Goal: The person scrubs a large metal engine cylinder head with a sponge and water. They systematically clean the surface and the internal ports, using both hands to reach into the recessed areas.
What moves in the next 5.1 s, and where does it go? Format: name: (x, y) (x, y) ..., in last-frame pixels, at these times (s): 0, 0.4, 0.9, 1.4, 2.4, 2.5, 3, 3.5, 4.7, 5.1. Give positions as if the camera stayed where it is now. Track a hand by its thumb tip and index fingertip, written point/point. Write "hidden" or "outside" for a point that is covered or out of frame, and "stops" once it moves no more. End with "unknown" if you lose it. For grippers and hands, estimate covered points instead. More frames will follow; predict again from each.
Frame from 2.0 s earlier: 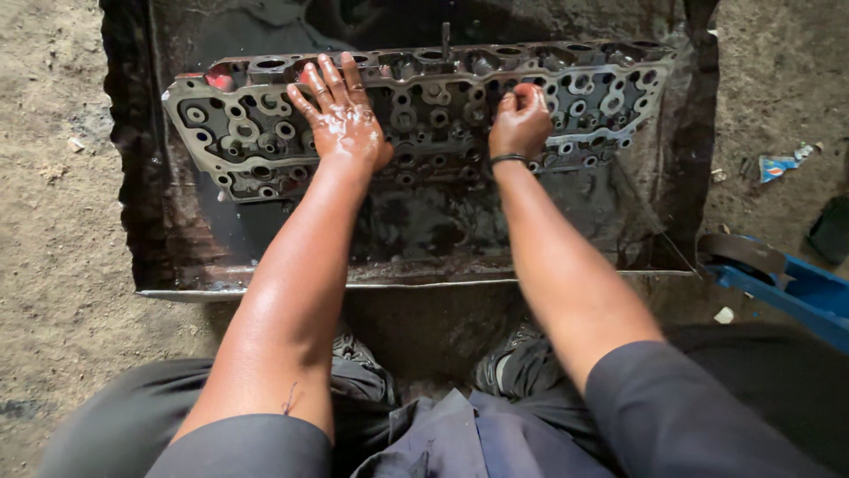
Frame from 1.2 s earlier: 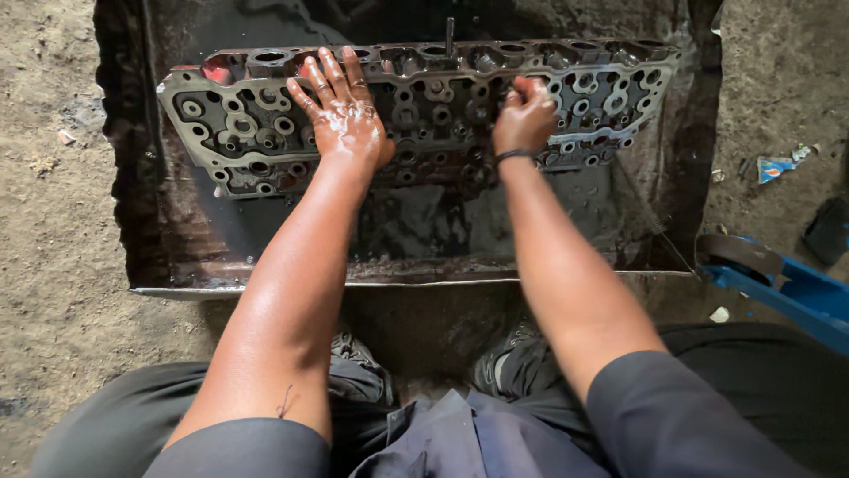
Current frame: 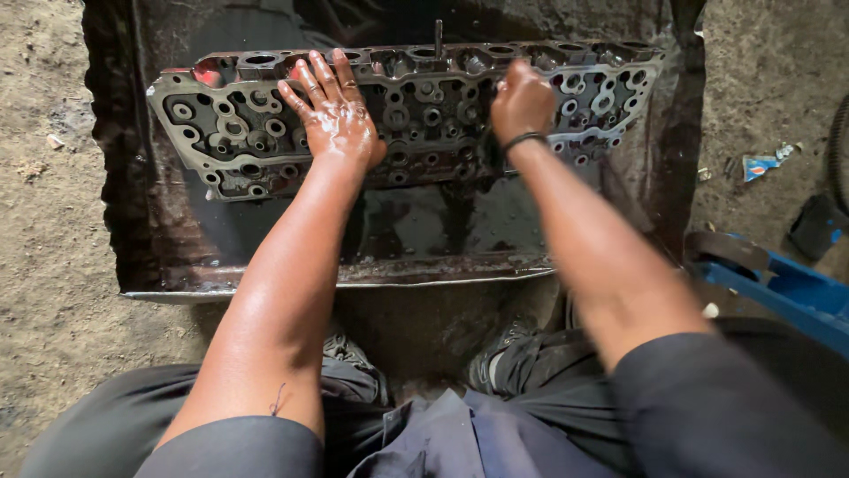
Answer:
dark wet scrubbing rag: (494, 122) (500, 118) (484, 114) (490, 140) (488, 104) (488, 110) (522, 216) (487, 217) (562, 129) (561, 113)
left hand: (375, 136)/(329, 52) (380, 139)/(328, 54) (367, 133)/(324, 51) (364, 132)/(326, 52) (376, 141)/(331, 47) (378, 145)/(330, 46) (390, 150)/(336, 47) (389, 140)/(334, 42) (473, 138)/(474, 43) (465, 99)/(474, 44)
right hand: (506, 81)/(512, 82) (501, 100)/(504, 89) (499, 85)/(511, 87) (497, 97)/(503, 102) (508, 74)/(505, 82) (513, 89)/(510, 102) (521, 219)/(531, 219) (495, 220)/(496, 215) (566, 111)/(583, 110) (568, 106)/(579, 90)

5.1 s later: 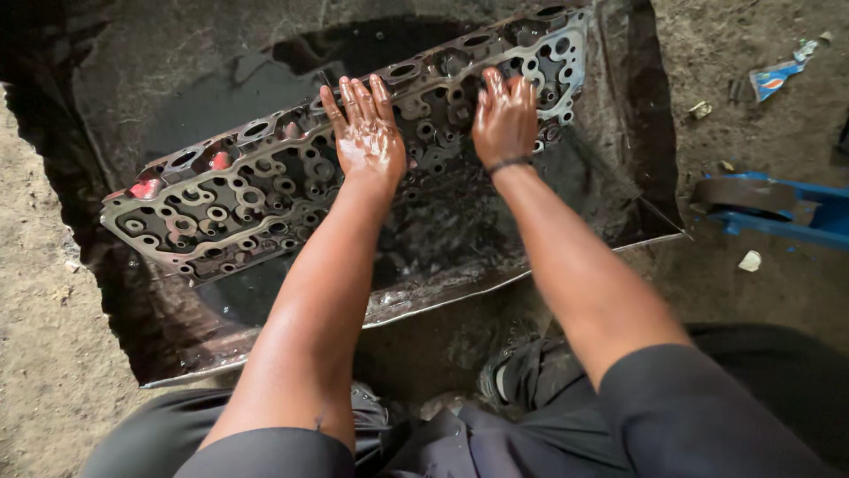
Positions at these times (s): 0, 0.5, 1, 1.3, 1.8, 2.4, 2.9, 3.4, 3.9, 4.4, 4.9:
dark wet scrubbing rag: (478, 106) (491, 144) (481, 129) (486, 143) (465, 124) (492, 139) (488, 143) (482, 130) (473, 118) (488, 174) (454, 229)
left hand: (383, 128)/(370, 76) (382, 127)/(368, 75) (381, 131)/(368, 76) (381, 129)/(369, 76) (385, 128)/(372, 76) (403, 157)/(369, 79) (383, 126)/(367, 74) (383, 127)/(368, 75) (384, 124)/(370, 71) (407, 146)/(373, 72) (387, 127)/(373, 72)
right hand: (481, 97)/(486, 78) (482, 78)/(490, 80) (493, 67)/(493, 67) (488, 70)/(491, 65) (474, 92)/(491, 76) (485, 72)/(489, 71) (485, 89)/(480, 85) (483, 71)/(490, 66) (492, 66)/(496, 68) (477, 177)/(479, 171) (451, 222)/(451, 220)

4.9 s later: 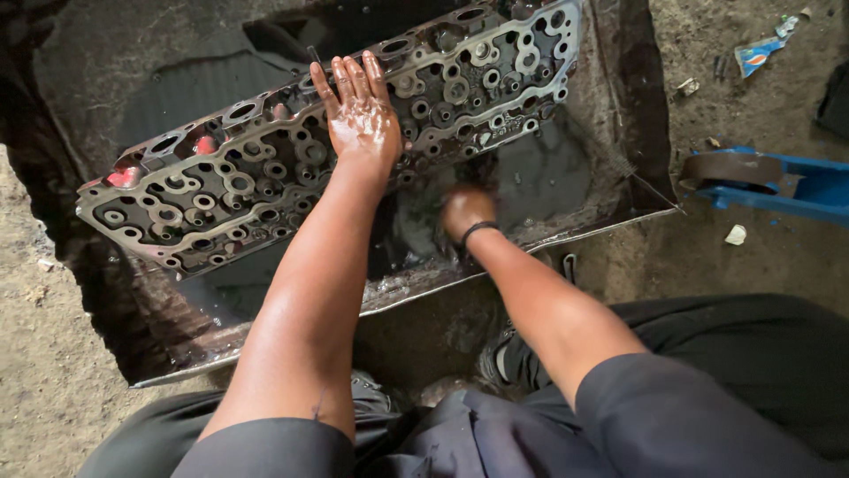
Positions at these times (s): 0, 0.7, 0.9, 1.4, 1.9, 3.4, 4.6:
dark wet scrubbing rag: (451, 212) (482, 99) (482, 64) (484, 61) (473, 110) (468, 111) (481, 169)
left hand: (380, 107)/(363, 49) (403, 134)/(364, 54) (383, 111)/(363, 49) (395, 125)/(360, 53) (389, 126)/(358, 56) (384, 122)/(359, 59) (396, 128)/(363, 58)
right hand: (447, 205)/(447, 203) (481, 94)/(494, 84) (484, 59)/(490, 50) (484, 58)/(496, 50) (478, 49)/(480, 45) (480, 50)/(481, 45) (467, 175)/(464, 170)

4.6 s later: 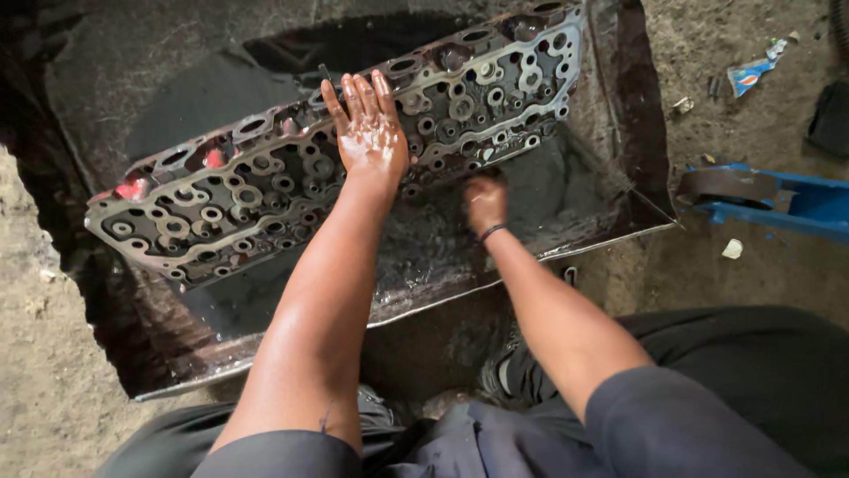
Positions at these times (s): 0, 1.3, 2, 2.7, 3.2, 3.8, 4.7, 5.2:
dark wet scrubbing rag: (483, 181) (530, 94) (518, 127) (464, 202) (552, 67) (528, 92) stops
left hand: (402, 140)/(371, 73) (404, 138)/(371, 69) (414, 160)/(374, 73) (417, 160)/(376, 72) (415, 159)/(375, 72) (405, 147)/(373, 70) (402, 142)/(374, 66) (392, 133)/(370, 71)
right hand: (469, 186)/(466, 181) (558, 53)/(557, 39) (545, 95)/(543, 104) (459, 210)/(458, 198) (558, 59)/(574, 50) (550, 51)/(560, 47) (553, 51)/(549, 49) (558, 42)/(553, 46)

